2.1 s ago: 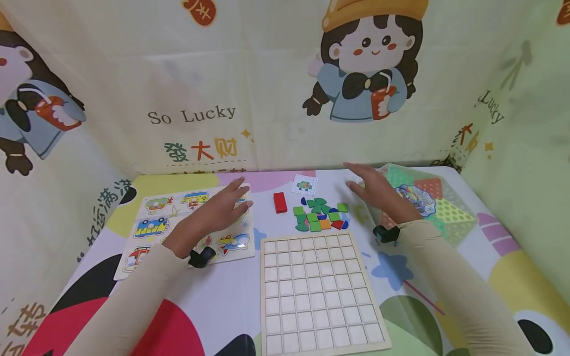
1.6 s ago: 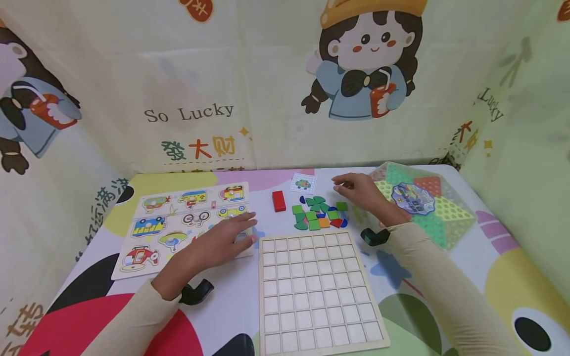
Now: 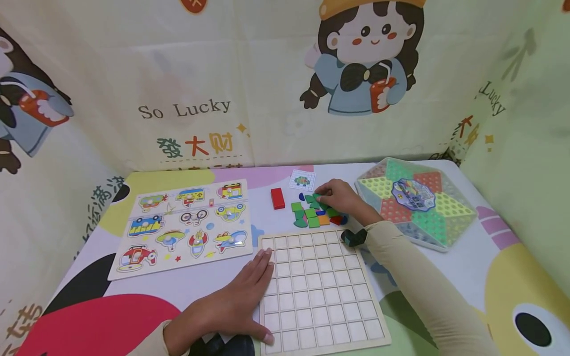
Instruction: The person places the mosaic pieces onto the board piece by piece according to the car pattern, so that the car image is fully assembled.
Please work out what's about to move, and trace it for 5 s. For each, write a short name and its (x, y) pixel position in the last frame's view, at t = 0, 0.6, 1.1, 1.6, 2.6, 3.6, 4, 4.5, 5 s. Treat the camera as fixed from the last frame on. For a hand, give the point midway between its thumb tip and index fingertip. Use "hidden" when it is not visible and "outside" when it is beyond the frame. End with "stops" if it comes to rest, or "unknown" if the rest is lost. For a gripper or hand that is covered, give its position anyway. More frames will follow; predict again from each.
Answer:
dark green quarter-circle tile: (317, 197) (317, 197) (319, 195) (316, 195) (299, 220) (294, 253) (294, 264) (298, 269) (297, 269)
right hand: (317, 197) (316, 197) (318, 194) (316, 195) (299, 223) (294, 253) (293, 264) (295, 269) (294, 269)

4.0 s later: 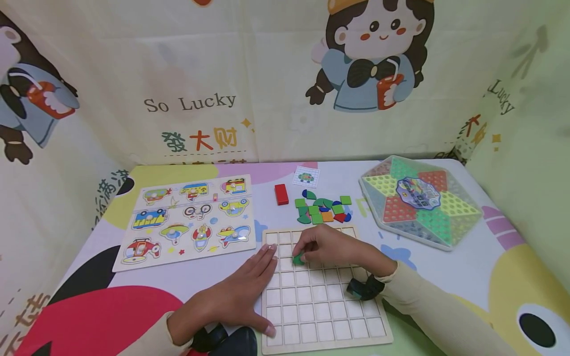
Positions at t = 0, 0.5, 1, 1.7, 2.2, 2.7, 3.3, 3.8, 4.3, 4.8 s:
right hand: (297, 261) (299, 265) (298, 265) (309, 243) (325, 225) (341, 205) (347, 197) (344, 198) stops

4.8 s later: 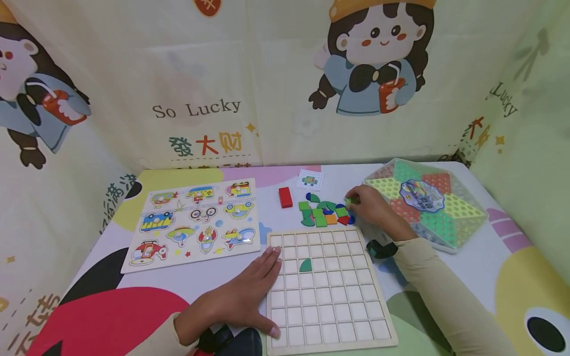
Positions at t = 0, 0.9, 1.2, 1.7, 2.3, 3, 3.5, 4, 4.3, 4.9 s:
light green square tile: (349, 202) (345, 205) (340, 210) (330, 221) (325, 238) (318, 260) stops
right hand: (348, 203) (346, 202) (342, 207) (333, 220) (326, 236) (318, 259) (319, 263) (317, 265) (315, 264) (317, 260)

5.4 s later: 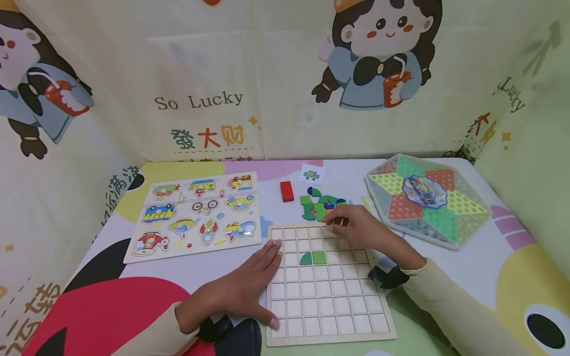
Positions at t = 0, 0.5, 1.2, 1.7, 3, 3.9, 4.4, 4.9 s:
right hand: (327, 228) (334, 213) (336, 202) (334, 199) (330, 200) (335, 194) (337, 194) (332, 198)

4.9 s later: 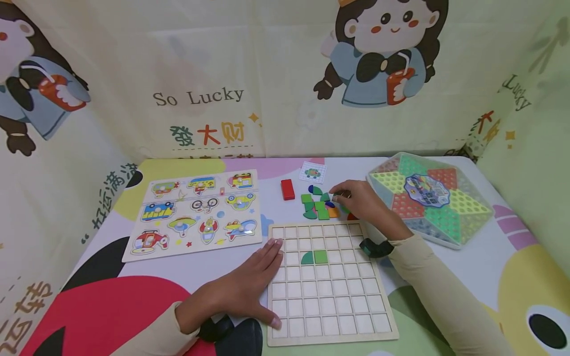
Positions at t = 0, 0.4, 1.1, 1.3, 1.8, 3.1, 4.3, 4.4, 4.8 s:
dark green quarter-circle tile: (336, 196) (330, 205) (330, 234) (330, 243) (334, 255) stops
right hand: (333, 197) (329, 206) (328, 234) (328, 241) (331, 255) (329, 257) (332, 216) (332, 215) (333, 201)

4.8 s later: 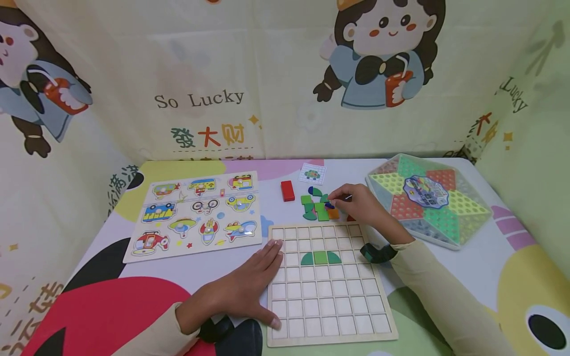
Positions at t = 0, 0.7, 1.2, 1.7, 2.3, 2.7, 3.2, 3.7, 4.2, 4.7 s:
dark green quarter-circle tile: (324, 199) (324, 199) (324, 198) (325, 197) (325, 198) (327, 199) (330, 196) (326, 197) (318, 211) (305, 227)
right hand: (332, 202) (328, 196) (326, 195) (324, 197) (326, 198) (327, 200) (331, 196) (328, 197) (317, 213) (307, 229)

